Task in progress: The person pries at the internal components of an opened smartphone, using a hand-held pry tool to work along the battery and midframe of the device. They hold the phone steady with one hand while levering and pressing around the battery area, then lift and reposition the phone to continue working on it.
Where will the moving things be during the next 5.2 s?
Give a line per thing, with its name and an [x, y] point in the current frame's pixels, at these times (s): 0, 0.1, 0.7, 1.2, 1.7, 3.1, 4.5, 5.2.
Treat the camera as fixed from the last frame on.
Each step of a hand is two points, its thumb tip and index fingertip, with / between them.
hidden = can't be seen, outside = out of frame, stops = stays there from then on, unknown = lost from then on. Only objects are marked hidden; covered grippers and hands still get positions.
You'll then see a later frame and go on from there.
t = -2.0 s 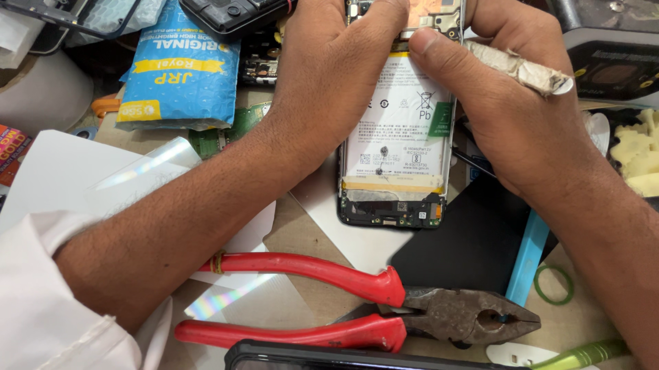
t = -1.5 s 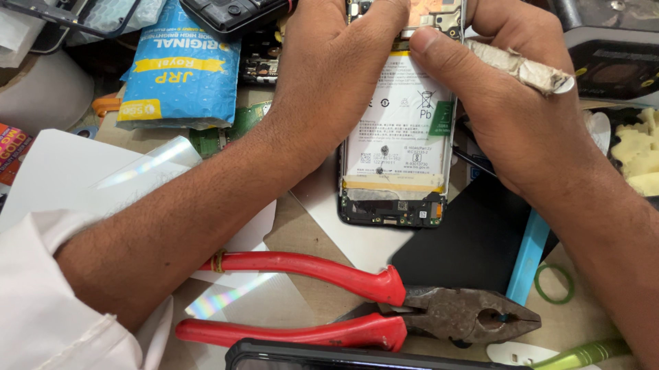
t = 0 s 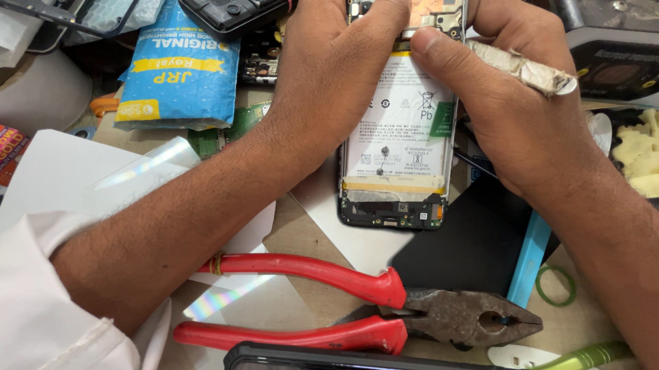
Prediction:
left hand: [397, 2]/[401, 35] [396, 5]/[398, 36] [398, 4]/[398, 37] [398, 1]/[399, 33] [397, 2]/[399, 35] [395, 9]/[392, 54] stops

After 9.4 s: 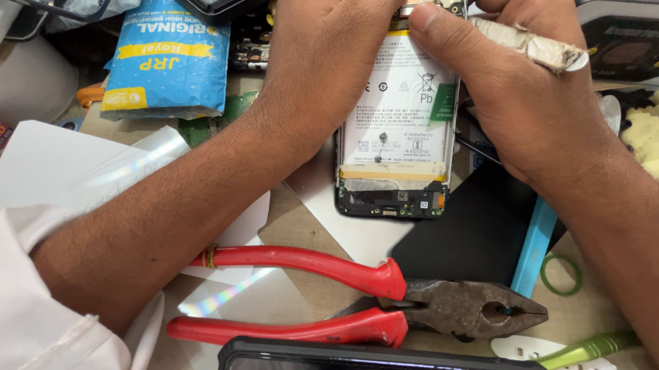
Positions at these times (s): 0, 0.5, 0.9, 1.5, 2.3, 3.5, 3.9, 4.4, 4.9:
left hand: outside/[388, 29] outside/[384, 32] outside/[384, 30] outside/[379, 36] outside/[374, 37] outside/[381, 35] stops

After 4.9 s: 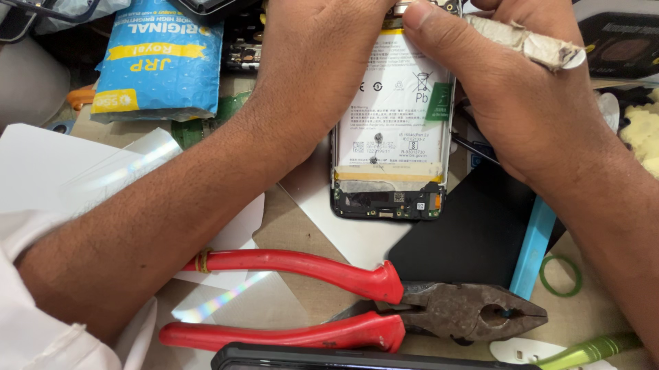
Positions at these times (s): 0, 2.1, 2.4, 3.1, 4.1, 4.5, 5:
tape-wrapped pry tool: [524, 42] hidden hidden [509, 56] stops

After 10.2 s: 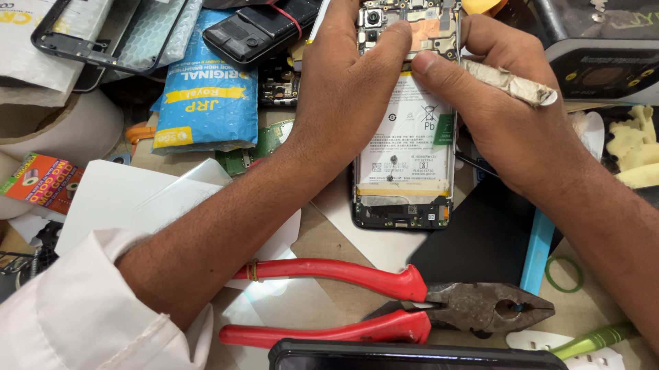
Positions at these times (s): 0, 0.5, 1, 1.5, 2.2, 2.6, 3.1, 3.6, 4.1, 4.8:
left hand: [400, 34]/[391, 11] [399, 31]/[391, 7] [398, 34]/[390, 11] [399, 32]/[394, 7] [398, 32]/[392, 9] [398, 31]/[392, 9] [398, 32]/[391, 21] [397, 30]/[391, 28] [397, 28]/[391, 24] [397, 29]/[390, 21]

